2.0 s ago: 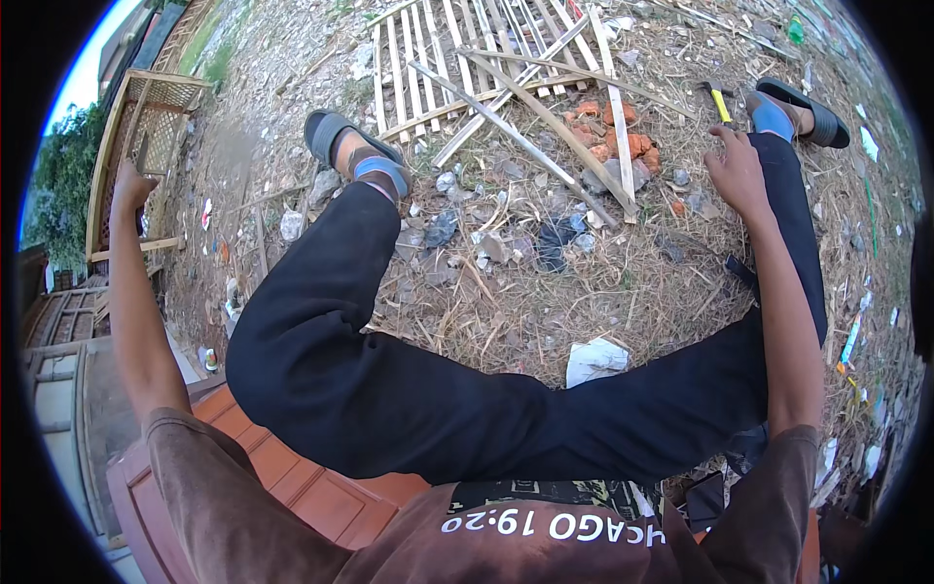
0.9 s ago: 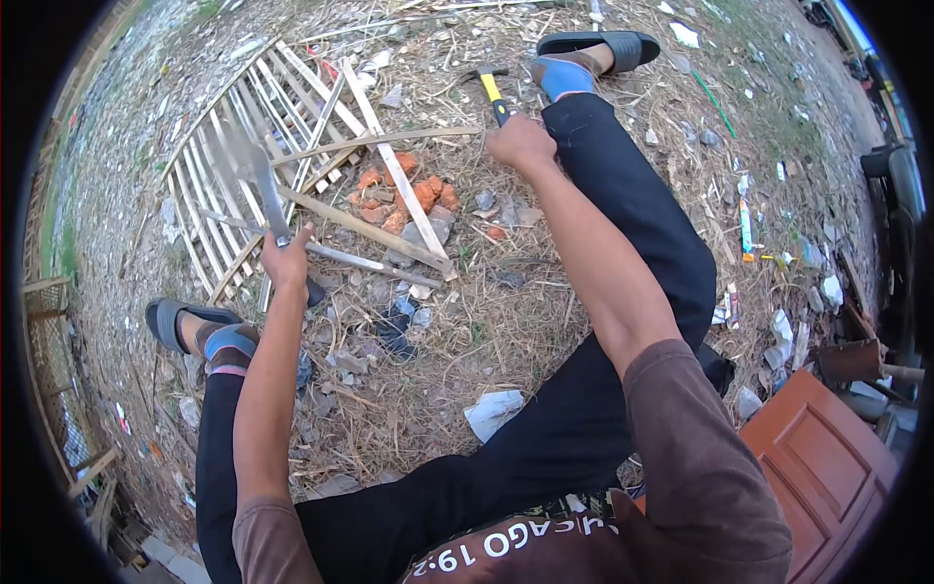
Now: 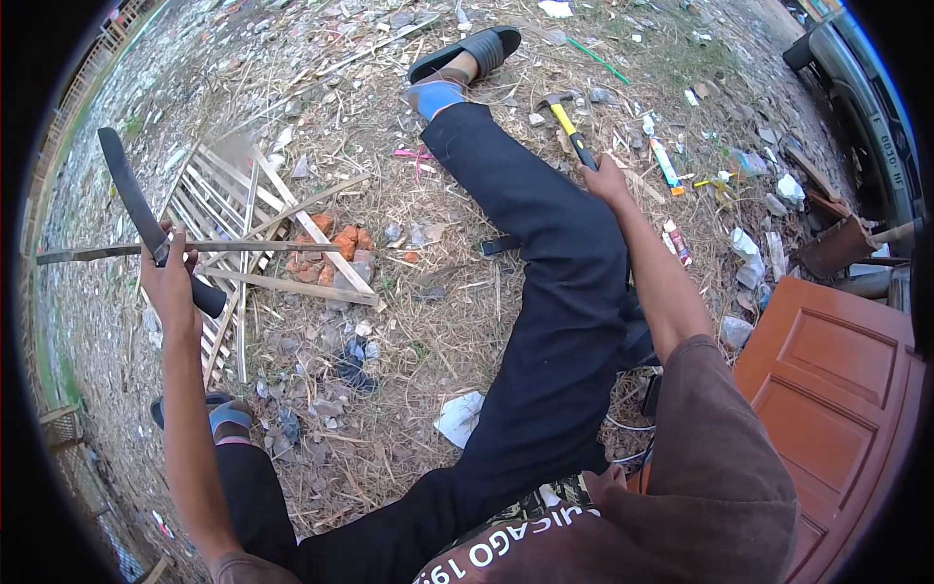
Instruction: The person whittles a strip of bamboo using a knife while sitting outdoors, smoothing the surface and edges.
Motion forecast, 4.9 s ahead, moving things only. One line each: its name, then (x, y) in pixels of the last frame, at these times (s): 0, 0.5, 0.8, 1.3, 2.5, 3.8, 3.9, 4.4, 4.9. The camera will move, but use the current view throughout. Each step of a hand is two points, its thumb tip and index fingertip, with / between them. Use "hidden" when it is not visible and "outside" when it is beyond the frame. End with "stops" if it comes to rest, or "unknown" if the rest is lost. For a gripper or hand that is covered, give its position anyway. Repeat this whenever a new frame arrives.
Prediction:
large knife with black handle: (149, 228) (273, 175) (271, 207) (391, 209) (329, 246) (268, 307) (291, 200) (297, 212) (300, 210)
long weathered bamboo strip: (193, 247) (293, 192) (255, 233) (201, 239) (174, 302) (259, 348) (267, 347) (287, 386) (300, 374)
left hand: (177, 229)/(171, 226) (299, 172)/(302, 165) (293, 216)/(305, 201) (174, 217)/(116, 229) (161, 280)/(155, 238) (255, 319)/(279, 321) (260, 304)/(284, 304) (278, 307)/(303, 300) (281, 308)/(307, 300)
right hand: (581, 164)/(597, 163) (359, 263)/(358, 219) (351, 320)/(349, 269) (391, 278)/(402, 272) (353, 352)/(369, 330) (340, 278)/(341, 271) (372, 209)/(375, 203) (371, 234)/(370, 220) (371, 227)/(368, 219)

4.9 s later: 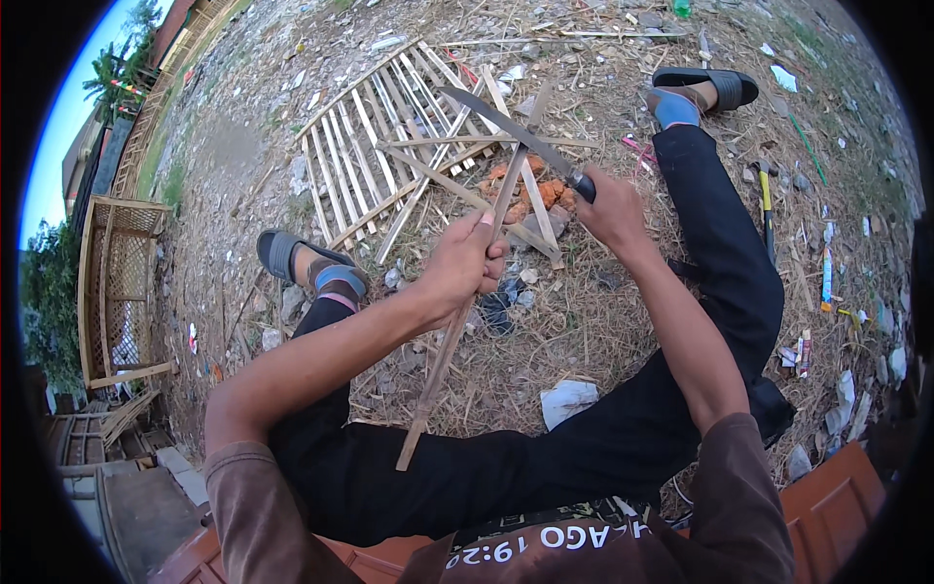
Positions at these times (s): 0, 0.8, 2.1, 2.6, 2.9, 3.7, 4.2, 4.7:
large knife with black handle: (528, 140) (563, 175) (555, 208) (575, 211) (574, 209) (563, 192) (570, 179) (580, 172)
yellow and black claw hammer: (768, 210) (768, 210) (768, 210) (768, 210) (768, 210) (768, 210) (770, 212) (781, 185)
long weathered bamboo strip: (473, 280) (444, 279) (450, 128) (479, 95) (473, 107) (440, 107) (490, 46) (530, 61)
left hand: (485, 214)/(508, 220) (480, 249)/(493, 246) (394, 111)/(431, 105) (485, 98)/(507, 95) (534, 119)/(509, 95) (573, 227)/(562, 229) (569, 212)/(557, 212) (566, 211)/(553, 203)
right hand: (587, 190)/(588, 182) (589, 218)/(597, 206) (570, 263)/(581, 253) (575, 259)/(585, 246) (578, 267)/(593, 252) (552, 261)/(581, 251) (769, 232)/(783, 227) (777, 205)/(787, 216)

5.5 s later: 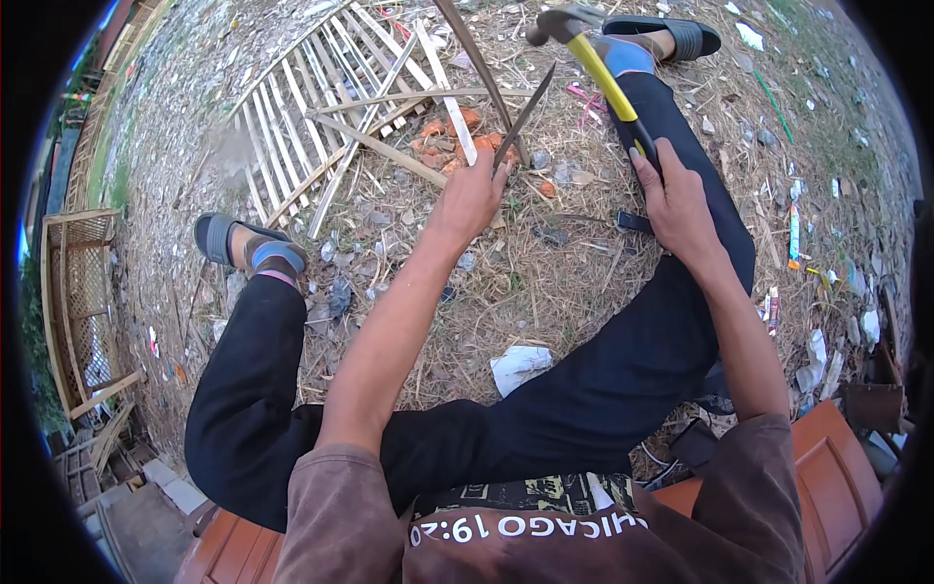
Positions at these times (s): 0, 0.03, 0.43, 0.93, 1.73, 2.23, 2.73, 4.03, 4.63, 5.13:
large knife with black handle: (515, 128) (516, 131) (514, 170) (360, 155) (338, 143) (315, 160) (327, 153) (292, 166) (297, 181) (363, 218)
yellow and black claw hammer: (616, 99) (603, 117) (605, 81) (589, 109) (595, 132) (600, 139) (570, 151) (470, 157) (363, 156) (357, 161)
long weathered bamboo strip: (464, 36) (471, 32) (378, 64) (388, 123) (377, 129) (366, 130) (359, 133) (332, 173) (333, 183) (335, 134)
left hand: (506, 168)/(489, 165) (507, 175)/(491, 171) (509, 202)/(491, 199) (387, 148)/(385, 160) (357, 136)/(349, 145) (331, 146)/(325, 155) (342, 145)/(336, 152) (328, 155)/(315, 152) (341, 187)/(329, 183) (346, 248)/(339, 240)
right hand: (638, 151)/(650, 159) (634, 158)/(647, 164) (616, 141)/(633, 150) (604, 167)/(615, 177) (603, 186)/(610, 193) (603, 187)/(609, 195) (582, 199)/(590, 204) (493, 213)/(504, 209) (378, 228)/(396, 191) (381, 225)/(395, 195)

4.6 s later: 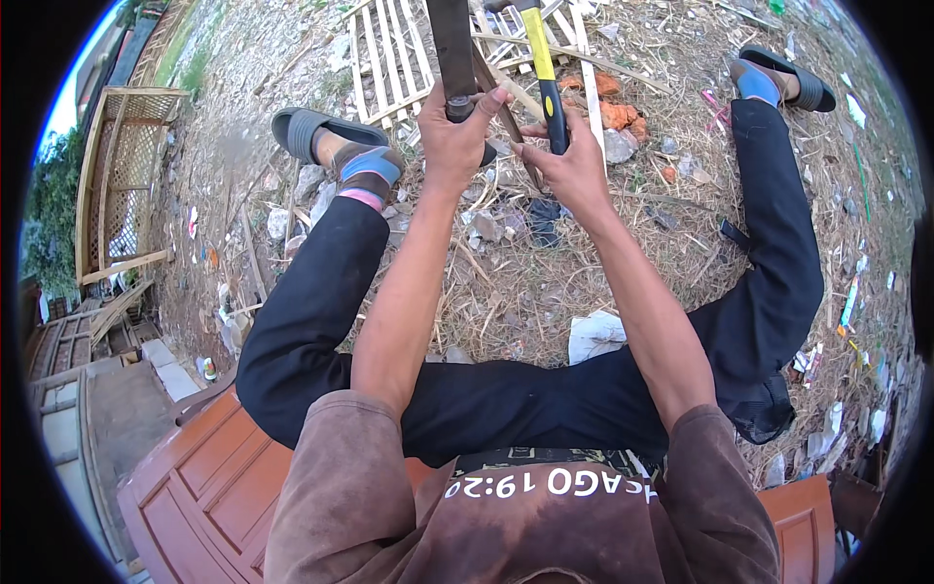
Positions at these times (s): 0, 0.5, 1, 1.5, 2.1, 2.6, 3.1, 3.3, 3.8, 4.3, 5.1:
large knife with black handle: (457, 70) (501, 134) (487, 176) (490, 175) (539, 204) (581, 116) (569, 73) (585, 84) (578, 134) (543, 181) (506, 174)
yellow and black claw hammer: (544, 70) (524, 75) (518, 105) (500, 89) (500, 139) (591, 99) (693, 163) stops
long weathered bamboo strip: (489, 88) (493, 47) (546, 60) (587, 79) (479, 57) (387, 50) (415, 32) (412, 32) (375, 54) (377, 62) (361, 83)
left hand: (505, 92)/(488, 85) (472, 158)/(467, 148) (451, 184)/(442, 182) (454, 185)/(443, 182) (480, 197)/(484, 127) (523, 147)/(508, 95) (521, 90)/(500, 71) (537, 104)/(505, 73) (508, 102)/(494, 89) (395, 37)/(398, 31) (390, 70)/(433, 94)
right hand: (516, 148)/(542, 121) (513, 149)/(533, 127) (528, 162)/(546, 145) (523, 134)/(546, 121) (535, 156)/(550, 152) (619, 161)/(629, 153) (555, 201)/(574, 162) (459, 190)/(474, 141) (556, 190)/(558, 186) (550, 241)/(559, 232) (536, 239)/(542, 243)

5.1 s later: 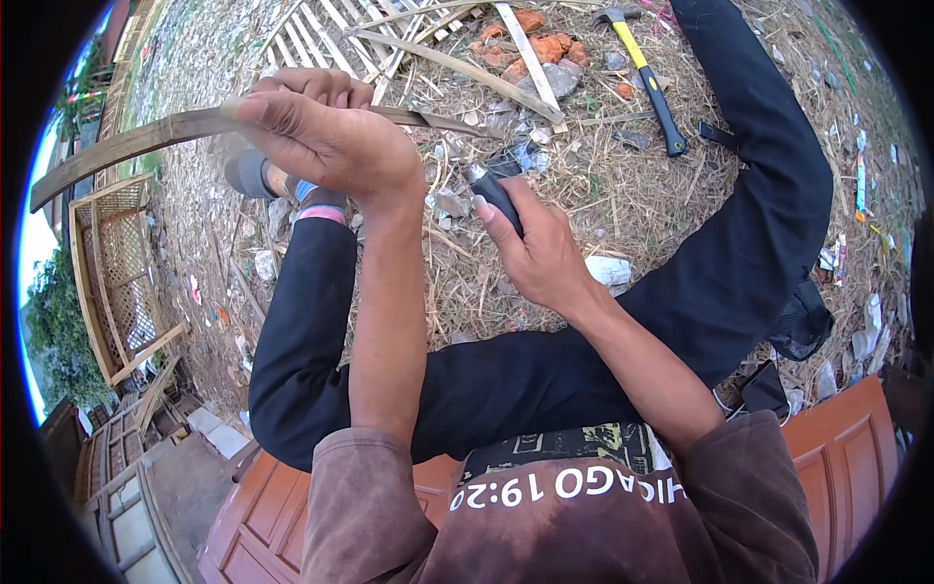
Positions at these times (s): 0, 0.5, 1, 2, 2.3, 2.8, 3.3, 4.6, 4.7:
large knife with black handle: (445, 146) (496, 154) (462, 173) (472, 165) (474, 165) (478, 161) (481, 157) (499, 164) (499, 166)
yellow and black claw hammer: (645, 73) (645, 73) (645, 73) (645, 73) (642, 69) (665, 55) (512, 52) (482, 99) (454, 99)
long weathered bamboo strip: (270, 114) (275, 113) (299, 262) stops
left hand: (232, 110)/(305, 104) (259, 97)/(309, 90) (510, 192)/(495, 193) (515, 194)/(508, 195) (513, 189)/(499, 190) (517, 186)/(504, 190) (520, 185)/(512, 192) stops
right hand: (496, 203)/(508, 205) (517, 203)/(534, 204) (509, 235)/(521, 220) (530, 237)/(537, 210) (625, 111)/(642, 96) (667, 76)/(691, 67) (558, 56)/(562, 41) (497, 83)/(513, 65) (489, 89)/(505, 67)

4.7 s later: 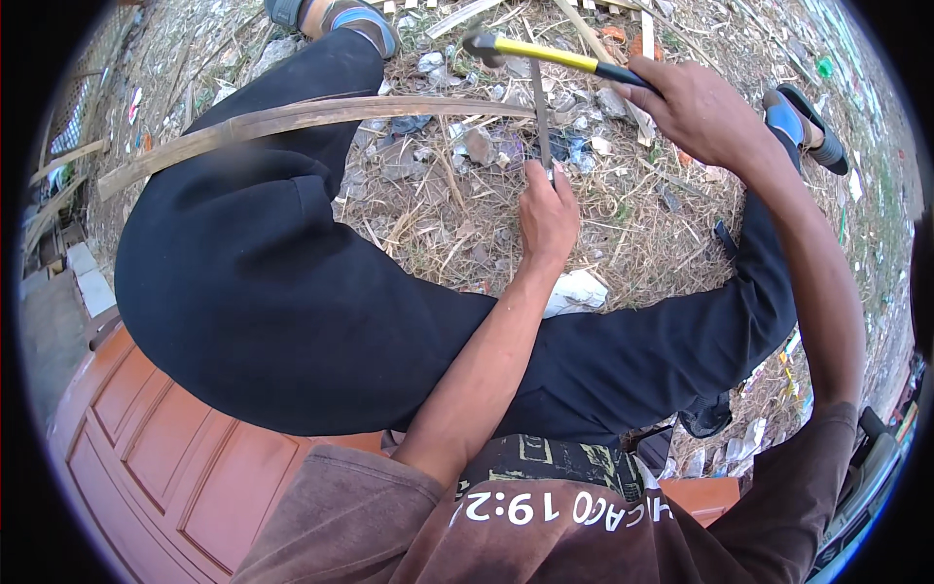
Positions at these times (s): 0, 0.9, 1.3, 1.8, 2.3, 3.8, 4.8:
yellow and black claw hammer: (587, 64) (693, 25) (687, 29) (681, 33) (644, 41) (636, 51) hidden
left hand: (560, 169)/(541, 165) (563, 168)/(549, 169) (564, 168)/(551, 169) (565, 169)/(554, 170) (569, 168)/(557, 170) (572, 179)/(567, 191) (583, 190)/(573, 195)
right hand: (629, 85)/(644, 78) (654, 47)/(663, 48) (632, 56)/(649, 63) (636, 43)/(647, 37) (656, 69)/(649, 45) (665, 69)/(683, 87) (669, 55)/(697, 84)

